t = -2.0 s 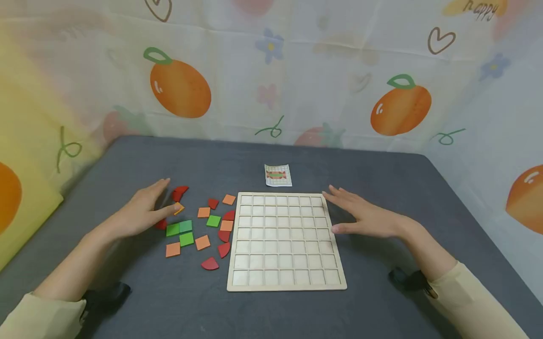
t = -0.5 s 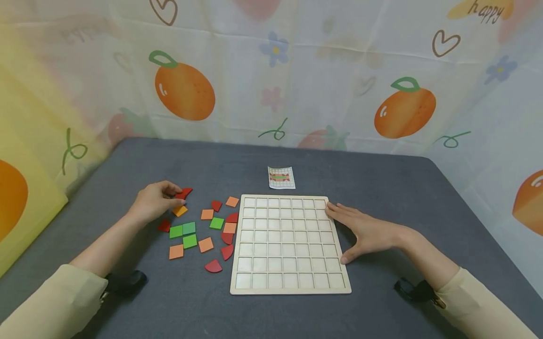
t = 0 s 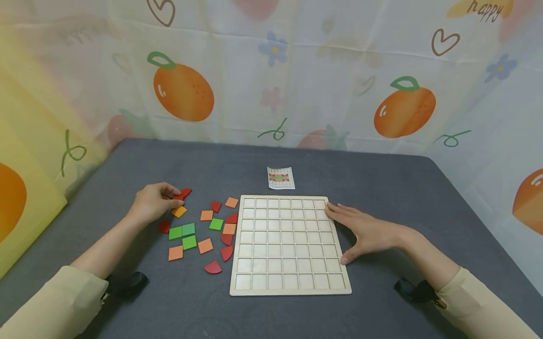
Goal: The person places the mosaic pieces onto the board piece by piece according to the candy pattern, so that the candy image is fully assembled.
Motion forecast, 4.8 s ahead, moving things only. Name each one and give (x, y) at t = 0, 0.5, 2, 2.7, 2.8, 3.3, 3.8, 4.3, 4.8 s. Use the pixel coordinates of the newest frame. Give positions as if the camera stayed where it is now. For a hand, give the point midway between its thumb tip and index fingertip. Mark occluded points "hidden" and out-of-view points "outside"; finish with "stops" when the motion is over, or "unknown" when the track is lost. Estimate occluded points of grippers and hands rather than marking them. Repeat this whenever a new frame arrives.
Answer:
red quarter-circle tile: (179, 198) (177, 198) (234, 207) (248, 219) (248, 222) (249, 225) stops
left hand: (179, 198) (178, 198) (232, 209) (246, 216) stops

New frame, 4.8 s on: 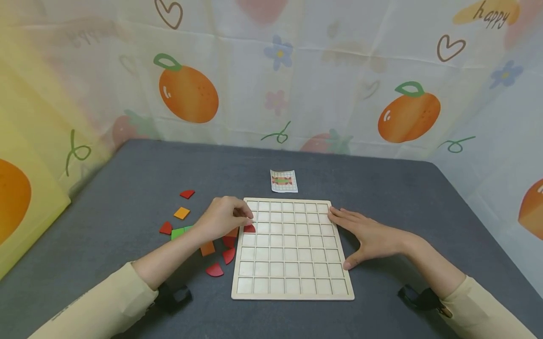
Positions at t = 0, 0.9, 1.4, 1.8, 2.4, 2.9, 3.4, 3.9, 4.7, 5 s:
yellow-orange square tile: (182, 214) (182, 214) (182, 214) (182, 214) (182, 214) (179, 214) (179, 212) (201, 205) (241, 228) (248, 234)
left hand: (247, 221) (186, 186) (174, 187) (179, 206) (181, 212) (177, 213) (178, 211) (198, 202) (237, 225) (243, 231)

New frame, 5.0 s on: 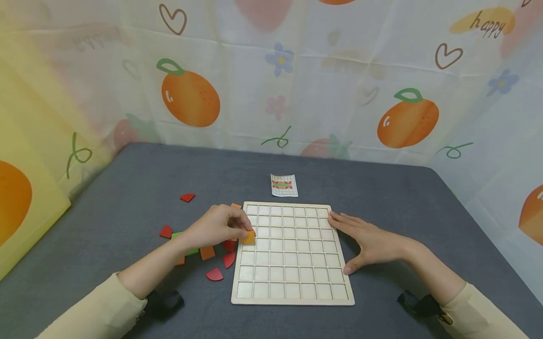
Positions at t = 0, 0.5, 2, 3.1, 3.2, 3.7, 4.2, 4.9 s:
left hand: (244, 234) (245, 239) (245, 236) (188, 190) (185, 192) (184, 196) stops

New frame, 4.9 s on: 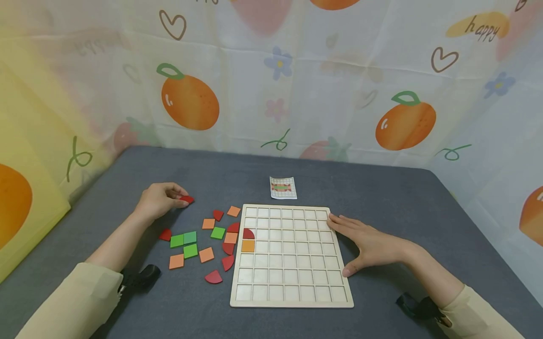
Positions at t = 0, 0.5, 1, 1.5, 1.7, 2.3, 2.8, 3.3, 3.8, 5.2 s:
red quarter-circle tile: (187, 200) (193, 193) (208, 199) (233, 216) (244, 230) (247, 256) stops
left hand: (185, 200) (190, 193) (207, 199) (232, 217) (240, 229) (244, 252) (246, 255) (247, 257) (246, 257) (216, 209)

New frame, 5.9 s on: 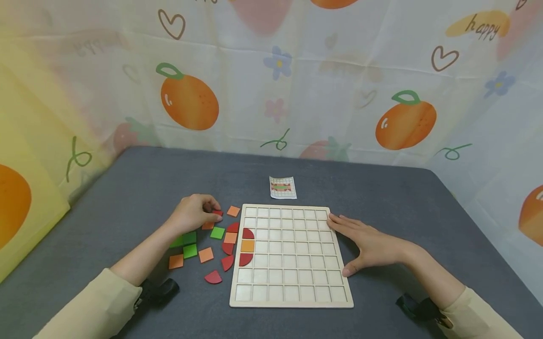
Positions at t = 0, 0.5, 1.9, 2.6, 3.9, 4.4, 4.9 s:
red quarter-circle tile: (218, 214) (217, 213) (248, 230) (261, 254) (262, 260) stops
left hand: (217, 214) (216, 214) (244, 229) (256, 250) (257, 259) (257, 261) (244, 231)

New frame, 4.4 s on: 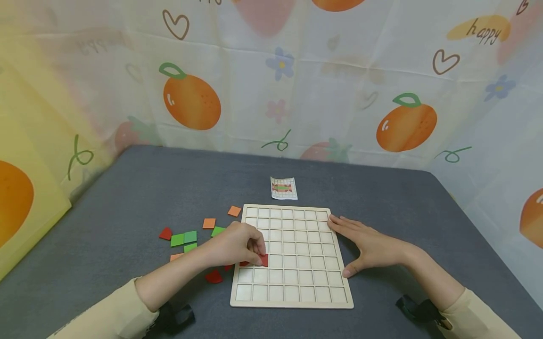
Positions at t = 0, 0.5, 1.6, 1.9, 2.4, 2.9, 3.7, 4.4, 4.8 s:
red quarter-circle tile: (234, 227) (234, 227) (234, 227) (234, 227) (236, 227) (238, 225) (253, 227) (261, 232) (263, 235)
left hand: (258, 261) (245, 231) (213, 220) (220, 221) (235, 227) (236, 225) (252, 225) (261, 227) (264, 231)

